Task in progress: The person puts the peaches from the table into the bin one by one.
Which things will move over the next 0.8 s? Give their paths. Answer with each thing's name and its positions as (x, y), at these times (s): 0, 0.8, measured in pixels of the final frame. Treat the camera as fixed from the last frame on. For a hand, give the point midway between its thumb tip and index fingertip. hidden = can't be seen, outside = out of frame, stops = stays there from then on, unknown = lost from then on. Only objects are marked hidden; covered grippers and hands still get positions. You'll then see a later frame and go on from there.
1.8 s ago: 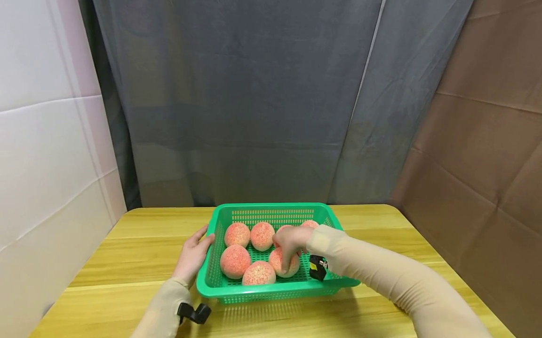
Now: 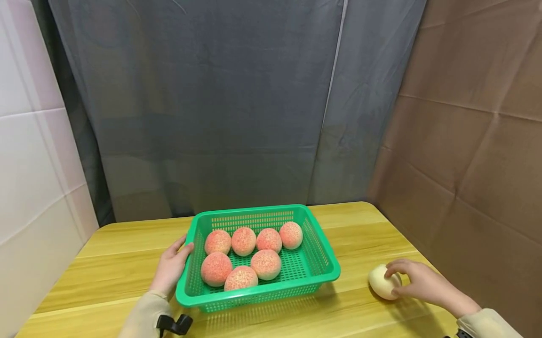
pale yellow peach: (385, 282) (375, 267)
right hand: (373, 284) (363, 270)

